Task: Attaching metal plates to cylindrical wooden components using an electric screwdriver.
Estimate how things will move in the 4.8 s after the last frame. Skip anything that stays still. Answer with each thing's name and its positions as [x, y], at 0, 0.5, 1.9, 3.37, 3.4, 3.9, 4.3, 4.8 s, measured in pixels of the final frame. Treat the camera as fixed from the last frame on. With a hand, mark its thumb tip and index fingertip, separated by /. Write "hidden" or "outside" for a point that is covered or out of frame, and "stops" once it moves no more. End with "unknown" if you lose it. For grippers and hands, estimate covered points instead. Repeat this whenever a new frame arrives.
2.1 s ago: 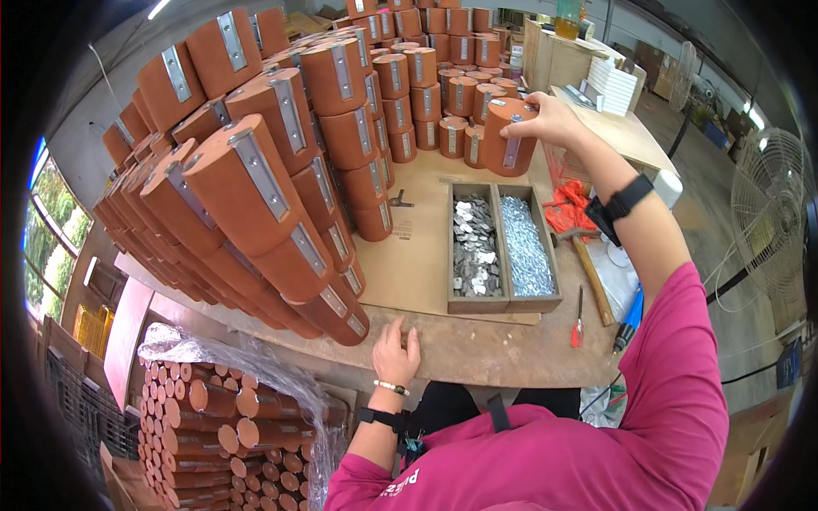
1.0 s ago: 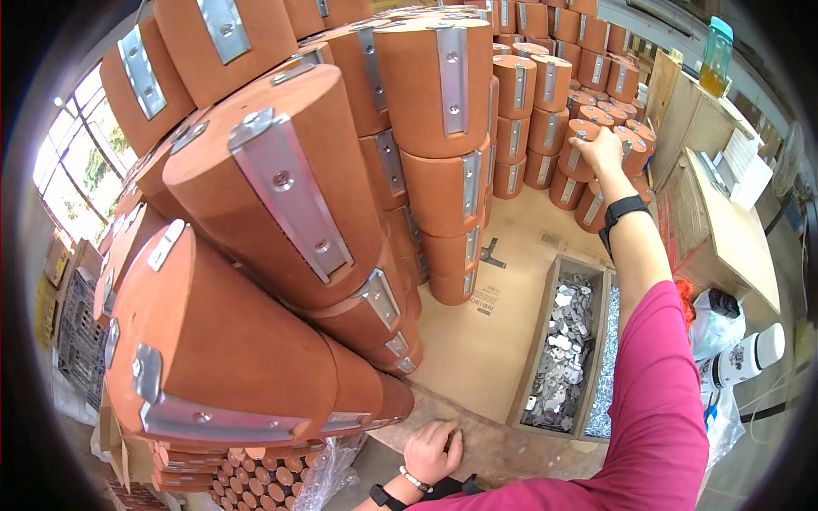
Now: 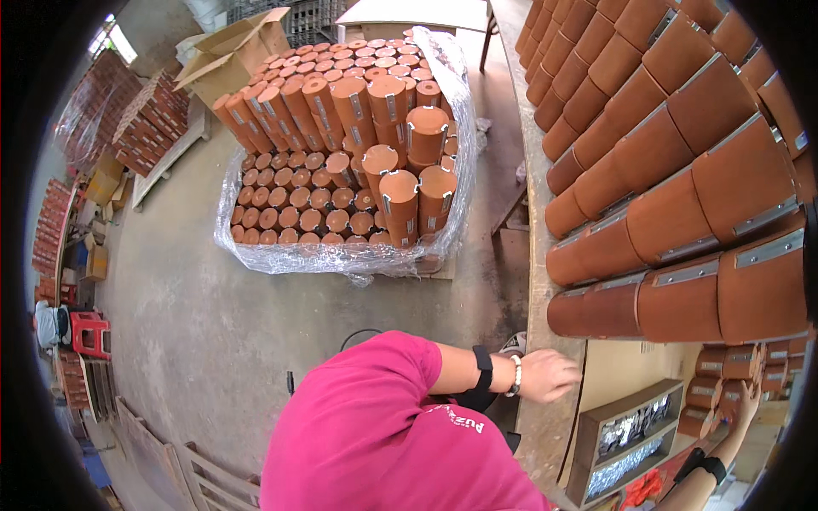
brown wooden cylinder with metal strips: [427, 134] [443, 124] [548, 505] outside stops
small silver screw: hidden hidden hidden [590, 502] [580, 509] outside outside outside
left hand: [568, 387]/[573, 380] [461, 130]/[418, 90] [523, 508]/[584, 502] [587, 501]/[591, 501] [579, 508]/[583, 509] outside outside outside
right hand: [743, 383]/[753, 376] outside/[692, 510] outside unknown

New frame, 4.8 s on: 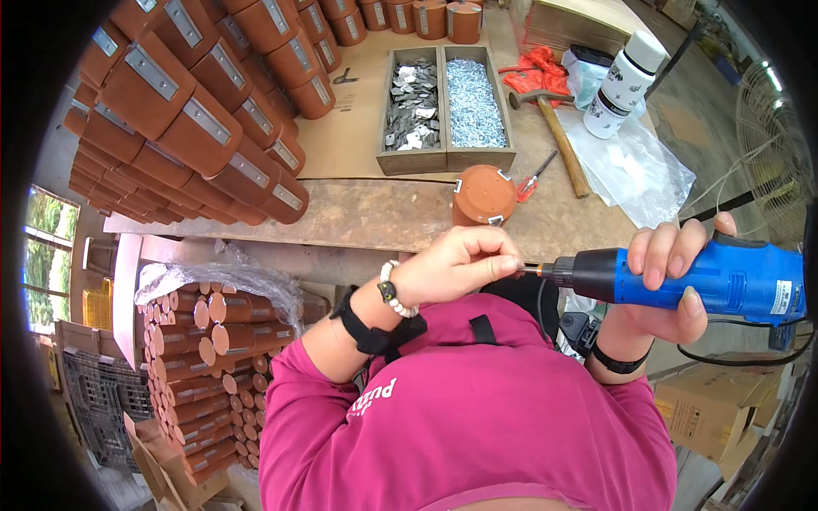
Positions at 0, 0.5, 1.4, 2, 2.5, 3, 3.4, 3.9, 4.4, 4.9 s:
blue electric screwdriver: [690, 277] [700, 270] [699, 273] [692, 259] [674, 191] [662, 171] [654, 169] [651, 165] [641, 137] [625, 110]
small silver screw: [521, 267] [534, 248] [537, 254] [534, 247] [508, 217] hidden hidden hidden hidden hidden
left hand: [512, 266]/[514, 271] [412, 142]/[412, 135] [451, 147]/[449, 141] [495, 222]/[489, 198] [492, 225]/[487, 204] unknown
right hand: [691, 305]/[728, 203] [709, 290]/[739, 208] [714, 286]/[738, 207] [706, 270]/[728, 193] [636, 191]/[657, 121] [595, 172]/[624, 109] [588, 171]/[617, 110] [579, 170]/[611, 105] [549, 160]/[580, 103] [533, 148]/[557, 91]

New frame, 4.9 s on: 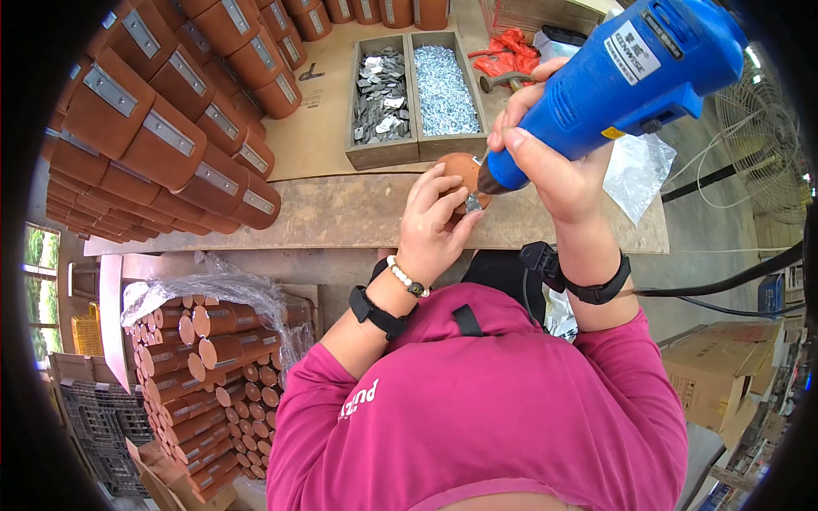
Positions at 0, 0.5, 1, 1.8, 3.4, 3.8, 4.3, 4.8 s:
blue electric screwdriver: [607, 89] [600, 88] [592, 88] [591, 87] [692, 217] [689, 237] [690, 247] [693, 261]
small metal plate: [472, 203] [473, 203] [459, 200] [434, 195] stops
small silver screw: hidden hidden hidden hidden [481, 165] [483, 211] [496, 216] [501, 235]

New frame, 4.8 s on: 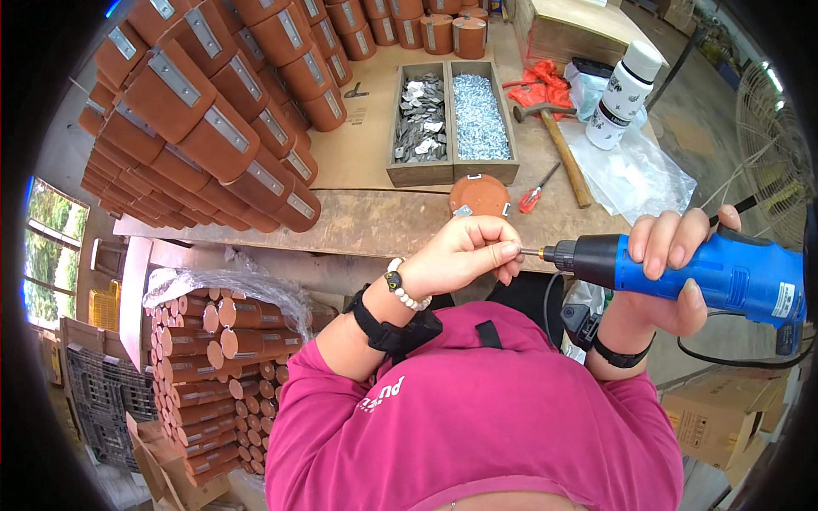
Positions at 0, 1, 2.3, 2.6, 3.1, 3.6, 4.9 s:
blue electric screwdriver: [690, 271] [685, 242] [663, 213] [629, 157] [594, 133] [566, 105] [549, 98]
small silver screw: [521, 250] [533, 233] [493, 236] [474, 214] hidden hidden hidden
left hand: [515, 246]/[517, 259] [425, 146]/[418, 140] [468, 226]/[464, 209] [469, 226]/[464, 210] unknown
right hand: [692, 295]/[731, 195] [701, 256]/[717, 188] [649, 214]/[669, 144] [576, 165]/[596, 99] [520, 157]/[541, 90] [492, 148]/[509, 91] [480, 148]/[492, 94]

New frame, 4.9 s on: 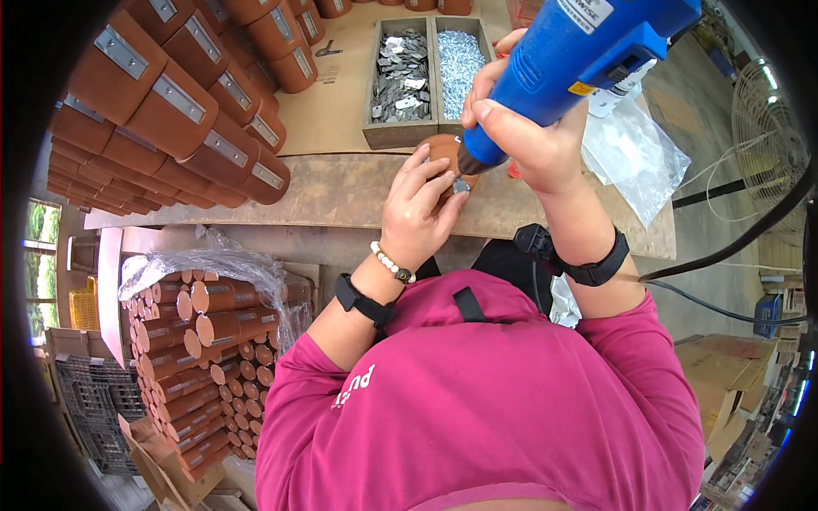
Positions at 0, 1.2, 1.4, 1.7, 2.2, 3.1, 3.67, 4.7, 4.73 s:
blue electric screwdriver: [569, 57] [691, 168] [690, 168] [686, 168] [694, 192] [681, 183] [677, 186] [684, 201] [684, 201]
small silver screw: hidden hidden hidden hidden [485, 165] [486, 178] [482, 174] [492, 202] [493, 203]
left hand: [459, 195]/[453, 175] [460, 101]/[465, 91] [465, 110]/[466, 103] [472, 101]/[469, 96] [473, 169]/[472, 164] [478, 174]/[476, 162] [471, 170]/[479, 154] [484, 204]/[490, 200] [483, 204]/[490, 202]
right hand: [482, 106]/[500, 46] [689, 164]/[694, 105] [680, 165]/[687, 108] [677, 165]/[688, 109] [705, 192]/[718, 124] [673, 177]/[685, 117] [670, 189]/[688, 121] [679, 210]/[694, 127] [679, 213]/[696, 129]

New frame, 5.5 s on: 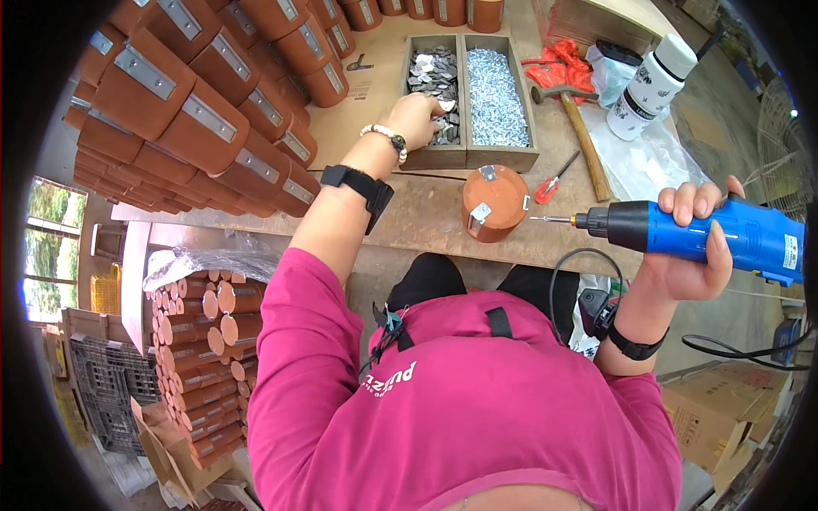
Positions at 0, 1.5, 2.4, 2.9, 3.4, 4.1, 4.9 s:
brown wooden cylinder with metal strips: [495, 202] [484, 205] [479, 195] stops
blue electric screwdriver: [700, 234] [709, 255] [680, 193] [665, 161] [654, 141] [634, 115] [573, 101]
small silver screw: [534, 218] [549, 235] [508, 214] hidden hidden hidden hidden
left hand: [439, 126]/[438, 114] [465, 231]/[493, 192] [491, 222]/[489, 202] [492, 221]/[486, 200] unknown
right hand: [718, 244]/[732, 174] [723, 265]/[742, 197] [636, 188]/[665, 120] [581, 170]/[611, 94] [552, 161]/[581, 84] [537, 148]/[558, 81] [495, 145]/[518, 82]

